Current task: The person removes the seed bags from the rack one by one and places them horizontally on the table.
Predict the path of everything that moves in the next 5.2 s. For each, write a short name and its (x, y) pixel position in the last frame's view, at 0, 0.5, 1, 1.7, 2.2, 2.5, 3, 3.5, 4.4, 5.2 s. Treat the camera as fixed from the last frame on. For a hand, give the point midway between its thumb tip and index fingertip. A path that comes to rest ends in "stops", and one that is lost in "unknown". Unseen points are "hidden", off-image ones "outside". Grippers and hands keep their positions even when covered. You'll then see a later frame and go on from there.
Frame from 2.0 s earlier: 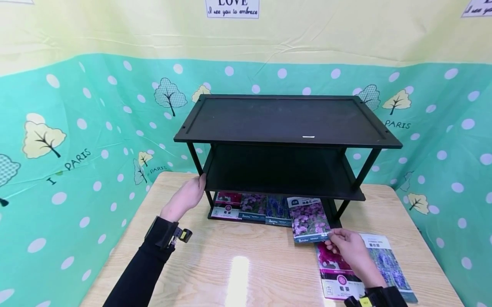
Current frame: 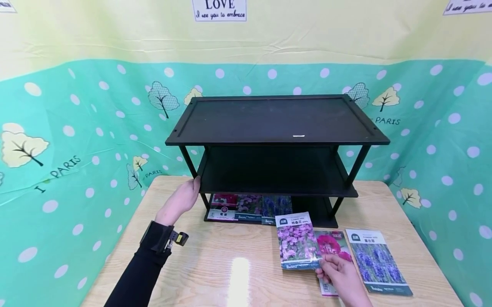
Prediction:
pink-purple flower seed packet: (298, 240) (297, 243) (299, 251) (296, 255) stops
right hand: (324, 264) (324, 267) (325, 275) (321, 282) (317, 280) (316, 283) (320, 284) (320, 285) (325, 267) (322, 252)

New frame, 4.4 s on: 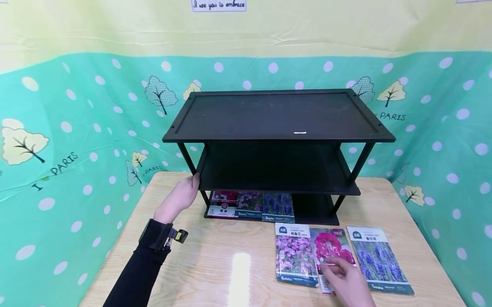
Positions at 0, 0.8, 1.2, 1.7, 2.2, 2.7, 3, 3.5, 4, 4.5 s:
right hand: (326, 266) (323, 252) (318, 251) (315, 251) (315, 246) (303, 228) (300, 220) (298, 217) (295, 220) (296, 221)

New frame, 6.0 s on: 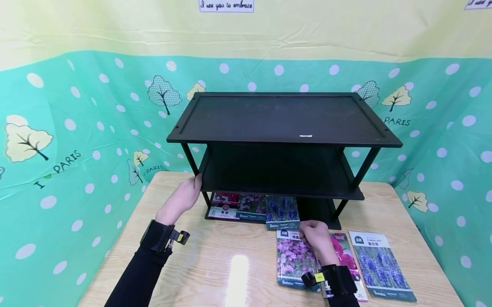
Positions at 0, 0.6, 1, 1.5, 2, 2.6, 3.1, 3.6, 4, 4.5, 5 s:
blue lavender seed packet: (282, 210) (283, 210) (287, 212) (277, 217) (262, 236) (258, 254) (258, 254) (261, 253) (257, 255) stops
right hand: (303, 228) (302, 226) (303, 229) (294, 234) (279, 260) (276, 279) (278, 276) (280, 276) (279, 272) (285, 257) (285, 247)

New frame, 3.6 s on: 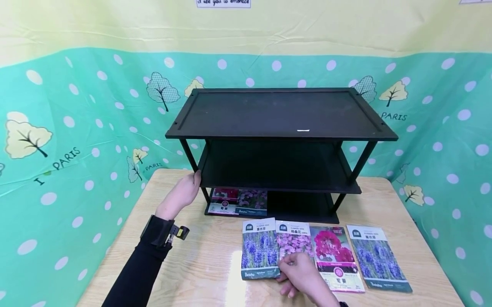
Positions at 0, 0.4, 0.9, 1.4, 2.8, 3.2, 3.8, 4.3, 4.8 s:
right hand: (279, 270) (278, 265) (284, 251) (284, 242) (265, 212) stops

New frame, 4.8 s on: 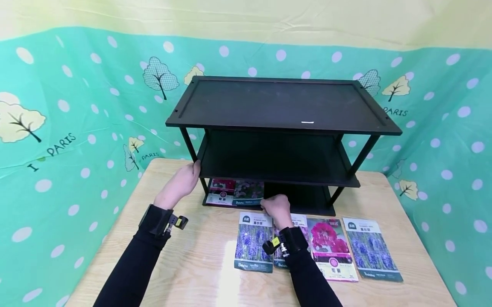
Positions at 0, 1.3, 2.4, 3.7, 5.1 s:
pink-purple flower seed packet: (248, 191) (249, 196) (236, 205) (223, 230) (220, 234)
right hand: (263, 207) (264, 209) (251, 225) (236, 258) (239, 209)

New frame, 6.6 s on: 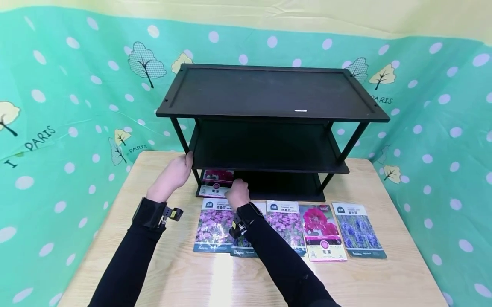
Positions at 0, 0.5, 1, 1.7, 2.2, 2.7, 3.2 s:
red flower seed packet: (216, 182) (216, 186) (220, 188) (224, 199) (204, 213) (193, 215) (186, 219)
right hand: (230, 193) (233, 203) (232, 203) (237, 217) (216, 231) (204, 236) (195, 240)

